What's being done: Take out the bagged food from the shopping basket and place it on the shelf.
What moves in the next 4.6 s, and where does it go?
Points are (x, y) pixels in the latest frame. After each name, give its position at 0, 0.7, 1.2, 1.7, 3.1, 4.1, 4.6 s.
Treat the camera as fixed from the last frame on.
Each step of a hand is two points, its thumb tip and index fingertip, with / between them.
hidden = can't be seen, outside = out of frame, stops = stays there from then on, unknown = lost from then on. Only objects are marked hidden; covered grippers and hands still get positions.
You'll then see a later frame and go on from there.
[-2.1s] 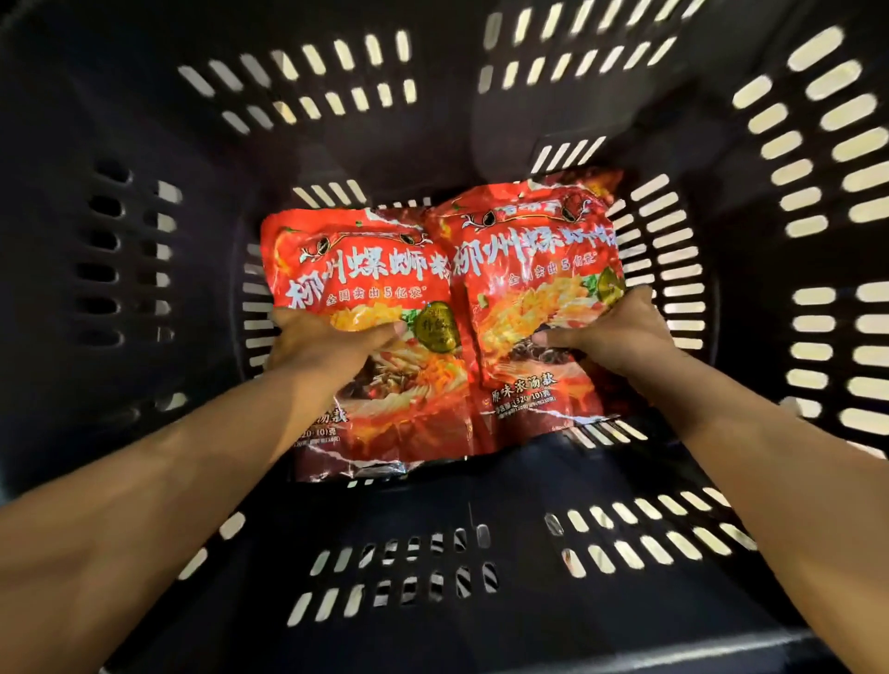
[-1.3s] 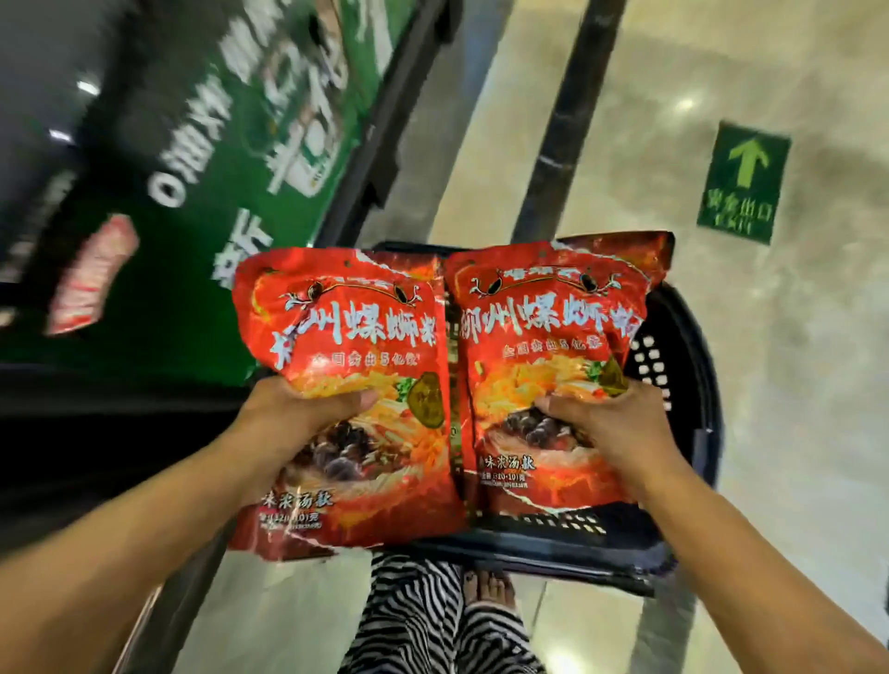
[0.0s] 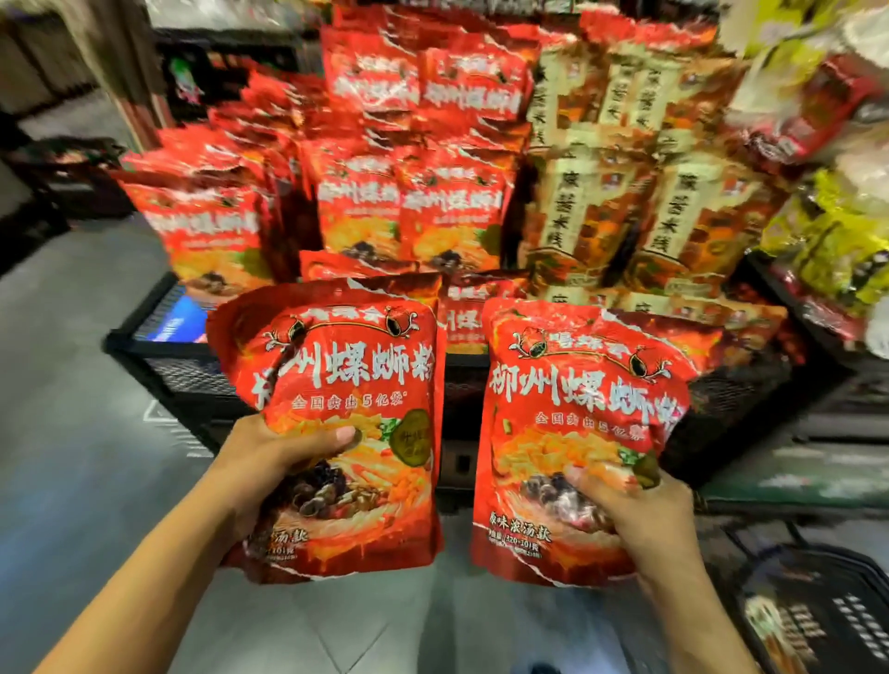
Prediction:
red snail noodle bag: (344, 424) (291, 266) (330, 152) (354, 220) (359, 213) stops
red snail noodle bag: (581, 438) (504, 275) (483, 250) (469, 232) (470, 229) (461, 226) (461, 226)
red snail noodle bag: (358, 206) (358, 206) (358, 206) (358, 206) (358, 206) (358, 206) (374, 183)
red snail noodle bag: (456, 211) (456, 211) (456, 211) (456, 211) (456, 211) (456, 211) (452, 192)
left hand: (364, 454)/(350, 416) (302, 262)/(294, 266) (335, 187)/(330, 183) (355, 235)/(348, 237) (323, 180)/(321, 174) (351, 123)/(347, 122) (363, 169)/(356, 165)
right hand: (564, 477)/(591, 461) (486, 291)/(496, 281) unknown

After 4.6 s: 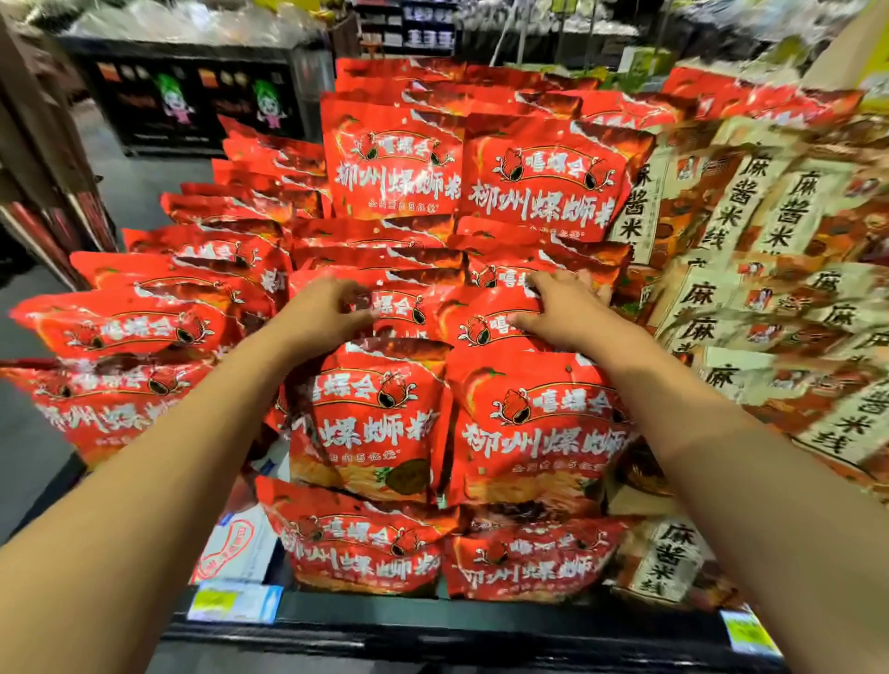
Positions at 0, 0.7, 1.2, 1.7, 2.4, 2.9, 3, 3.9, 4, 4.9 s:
red snail noodle bag: (389, 306) (393, 321) (373, 334) (385, 338) (385, 338) (385, 338) hidden hidden hidden hidden
red snail noodle bag: (500, 322) (549, 362) (545, 379) (569, 377) (569, 377) (569, 377) (569, 377) hidden hidden hidden
red snail noodle bag: (375, 260) (375, 260) (375, 260) (394, 284) (405, 303) hidden hidden hidden hidden hidden
red snail noodle bag: (517, 272) (517, 272) (517, 272) (520, 297) (544, 309) (563, 326) hidden hidden hidden hidden
left hand: (377, 312)/(366, 296) (379, 303)/(369, 313) (378, 330)/(358, 333) (381, 268)/(365, 246) (379, 290)/(369, 292) (511, 268)/(480, 230) (585, 302)/(549, 257) outside outside outside
right hand: (508, 316)/(529, 298) (557, 324)/(593, 324) (538, 347)/(581, 352) (532, 288)/(554, 260) (553, 318)/(584, 299) (666, 329)/(729, 306) (740, 382)/(833, 358) unknown

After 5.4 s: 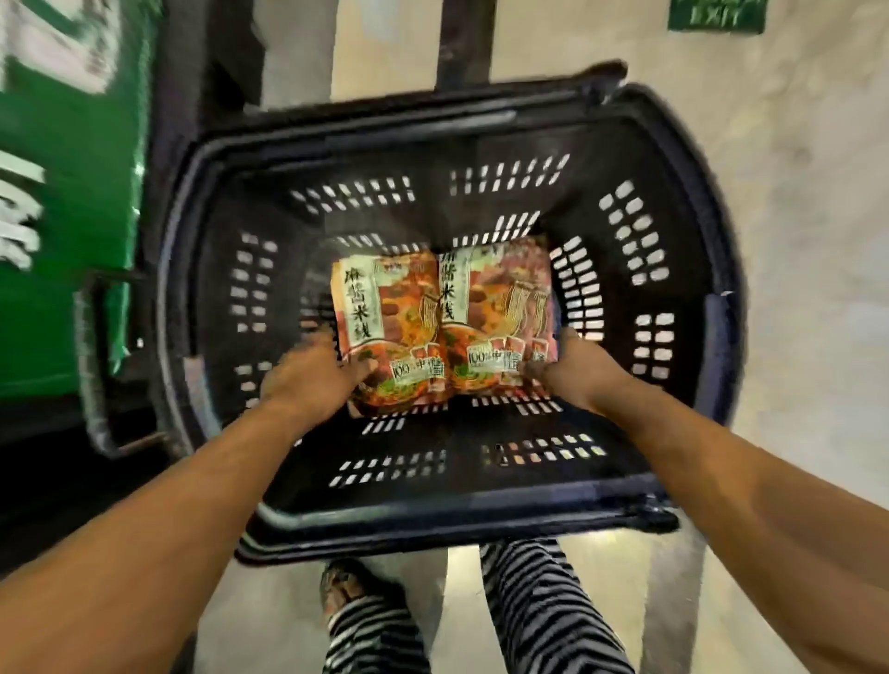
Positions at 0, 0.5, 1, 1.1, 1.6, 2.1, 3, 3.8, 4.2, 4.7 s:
orange and cream rice noodle bag: (392, 331) (390, 328) (391, 329) (391, 330) (372, 337) (63, 504) hidden hidden hidden hidden
orange and cream rice noodle bag: (497, 317) (493, 316) (497, 316) (496, 316) (523, 313) (438, 396) hidden hidden hidden hidden
left hand: (375, 355)/(331, 341) (396, 330)/(347, 328) (397, 324)/(372, 326) (397, 325)/(374, 324) (385, 334)/(377, 323) (41, 570)/(38, 509) unknown
right hand: (524, 364)/(554, 343) (483, 342)/(539, 316) (478, 320)/(547, 299) (466, 320)/(535, 303) (499, 331)/(508, 315) (387, 449)/(408, 403) unknown

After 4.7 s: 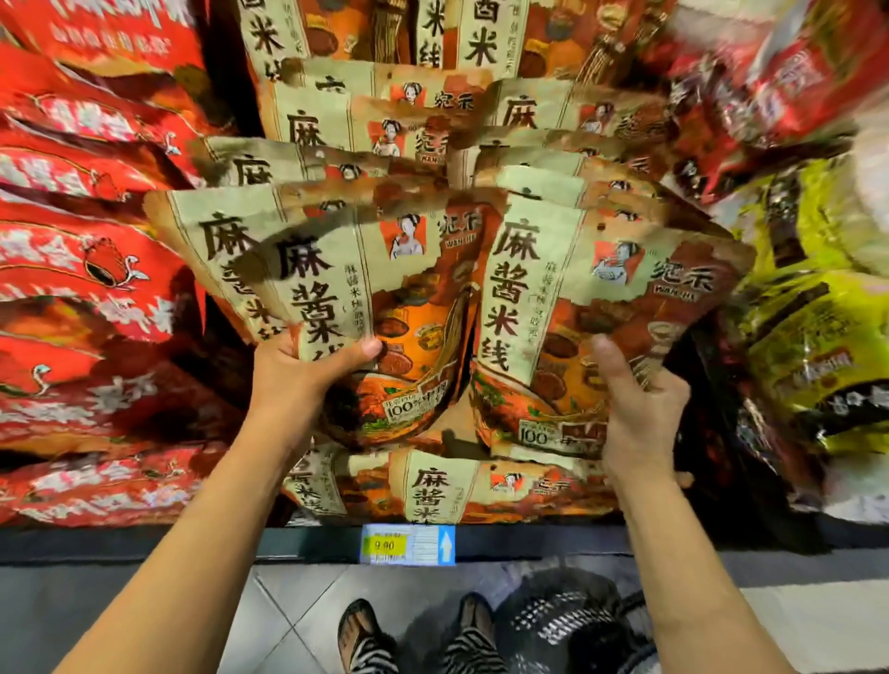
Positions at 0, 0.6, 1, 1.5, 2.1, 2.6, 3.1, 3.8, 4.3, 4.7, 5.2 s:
orange and cream rice noodle bag: (372, 313) (383, 370) (366, 385) (387, 411) (350, 386) (349, 393) stops
orange and cream rice noodle bag: (583, 322) (590, 351) (596, 355) (596, 371) (578, 368) (598, 379) stops
left hand: (381, 343)/(360, 314) (376, 273)/(370, 244) (403, 270)/(398, 261) (390, 299)/(375, 285) (331, 306)/(285, 325) (347, 294)/(318, 231) outside/(792, 596) outside outside outside/(670, 649) outside/(633, 639)
right hand: (601, 329)/(598, 332) (658, 323)/(673, 302) (623, 300)/(617, 278) (614, 319)/(617, 301) (626, 318)/(624, 290) (693, 412)/(846, 366) outside outside outside outside outside

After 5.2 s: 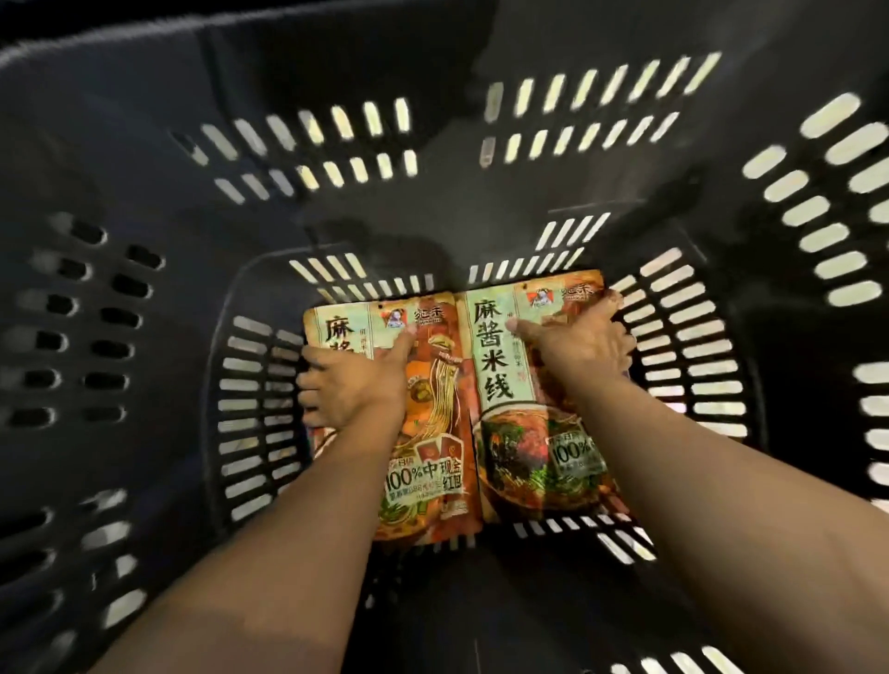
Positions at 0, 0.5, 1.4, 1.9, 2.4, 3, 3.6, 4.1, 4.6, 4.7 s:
orange and cream rice noodle bag: (396, 417) (375, 430) outside hidden hidden hidden hidden hidden hidden hidden
orange and cream rice noodle bag: (542, 396) (530, 412) hidden hidden hidden hidden hidden hidden hidden hidden
left hand: (410, 328)/(308, 357) (390, 323)/(345, 357) (66, 339)/(142, 335) unknown
right hand: (515, 320)/(621, 296) (505, 314)/(532, 311) (829, 394)/(793, 367) unknown

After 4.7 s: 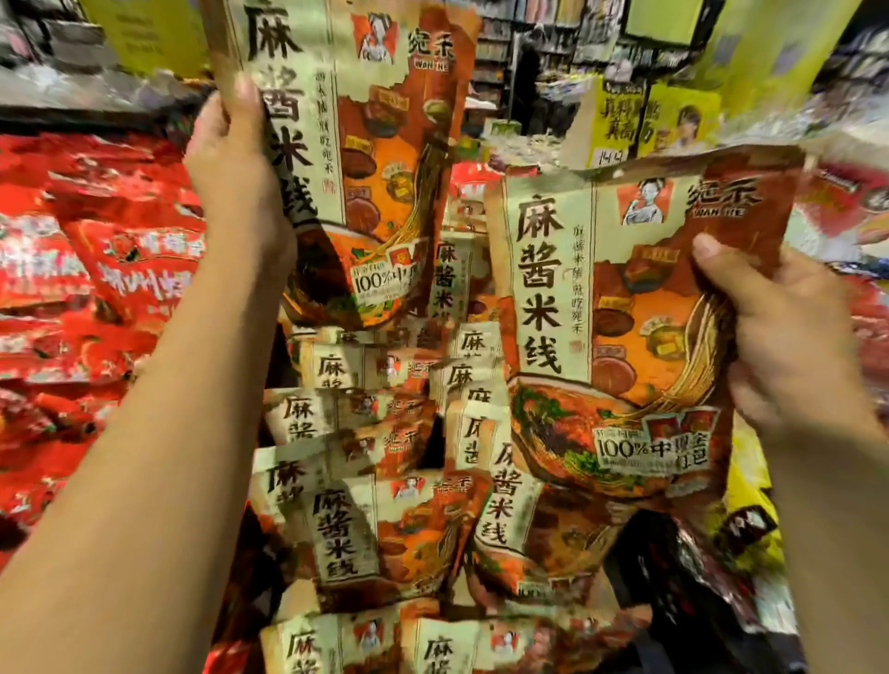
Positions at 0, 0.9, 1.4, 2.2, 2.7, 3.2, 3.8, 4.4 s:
orange and cream rice noodle bag: (542, 525) (542, 525) (542, 525) (542, 525) (542, 525) (559, 518) (568, 517) (563, 540)
orange and cream rice noodle bag: (347, 160) (394, 279) (376, 277) (374, 290) (380, 298) stops
orange and cream rice noodle bag: (632, 322) (609, 274) (635, 293) (705, 362) (657, 309) (618, 267) (549, 390) (595, 400)
left hand: (254, 82)/(277, 90) (373, 245)/(349, 233) (374, 233)/(369, 226) (332, 258)/(330, 254) (508, 409)/(505, 379) (491, 457)/(498, 436) (502, 437)/(492, 416) (602, 425)/(572, 352)
right hand: (697, 239)/(699, 234) (665, 217)/(656, 205) (690, 234)/(682, 221) (753, 283)/(752, 269) unknown

